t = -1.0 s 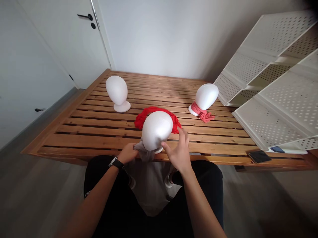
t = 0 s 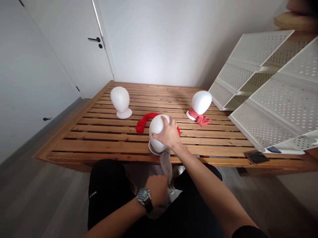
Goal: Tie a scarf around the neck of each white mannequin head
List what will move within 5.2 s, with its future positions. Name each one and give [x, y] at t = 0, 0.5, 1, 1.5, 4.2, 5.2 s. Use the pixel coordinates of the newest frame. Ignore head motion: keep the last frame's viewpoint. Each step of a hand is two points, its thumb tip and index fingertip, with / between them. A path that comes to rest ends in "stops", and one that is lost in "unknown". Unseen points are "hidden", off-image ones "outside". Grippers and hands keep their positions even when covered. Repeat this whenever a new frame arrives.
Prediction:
white mannequin head: [160, 134] [200, 114] [211, 113] stops
grey scarf: [166, 165] [174, 133] [192, 117] [191, 125] stops
white mannequin head: [121, 101] [121, 101] [121, 101] [121, 101] hidden [158, 131]
bright red scarf: [148, 118] [148, 118] [148, 118] [148, 118] [148, 118] [159, 110]
left hand: [166, 186]/[165, 184] [162, 138]/[162, 135] [184, 110]/[185, 109] [183, 119]/[184, 111] unknown
right hand: [153, 134]/[162, 116] [197, 118]/[208, 98] [210, 115]/[218, 101] [210, 117]/[215, 101] [178, 159]/[179, 150] [182, 155]/[180, 150]

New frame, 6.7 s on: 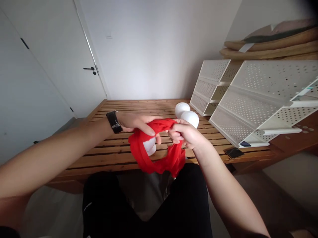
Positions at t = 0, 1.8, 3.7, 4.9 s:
bright red scarf: [158, 159] [155, 162] [158, 156] [150, 160]
left hand: [157, 134]/[165, 132] [107, 159]/[109, 159] [151, 156]/[153, 154] [140, 157]/[142, 155]
right hand: [169, 131]/[170, 132] [182, 158]/[183, 160] [146, 161]/[147, 155] [160, 161]/[161, 160]

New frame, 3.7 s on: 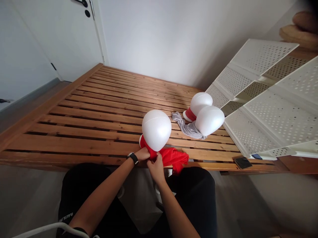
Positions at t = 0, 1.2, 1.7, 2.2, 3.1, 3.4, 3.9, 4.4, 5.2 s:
white mannequin head: [156, 130] [156, 130] [156, 130] [154, 131] [154, 132] [153, 132] [158, 133] [216, 139] [220, 143]
bright red scarf: [166, 157] [156, 159] [156, 160] [155, 165] [139, 182] [140, 192] [132, 184] [176, 147] [191, 141]
left hand: [157, 154]/[159, 152] [144, 154]/[146, 151] [148, 156]/[146, 157] [150, 164]/[149, 166] [123, 188]/[122, 194] [117, 226]/[117, 227] [106, 188]/[108, 190] [151, 140]/[148, 140] [182, 130]/[187, 125]
right hand: [150, 160]/[152, 152] [166, 160]/[166, 158] [165, 158]/[170, 154] [146, 130]/[161, 114] [147, 132]/[162, 114] [147, 131]/[161, 114] [154, 130]/[167, 113] [217, 136]/[238, 123] [219, 140]/[236, 130]

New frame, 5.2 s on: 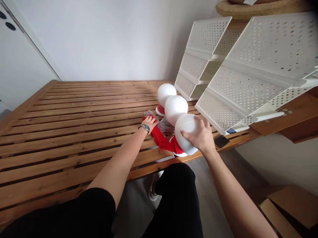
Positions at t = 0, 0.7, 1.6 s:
left hand: [153, 130]/[158, 122] [114, 189]/[121, 176] [104, 189]/[105, 173]
right hand: [182, 132]/[195, 116] [187, 130]/[199, 115] [140, 178]/[142, 160]

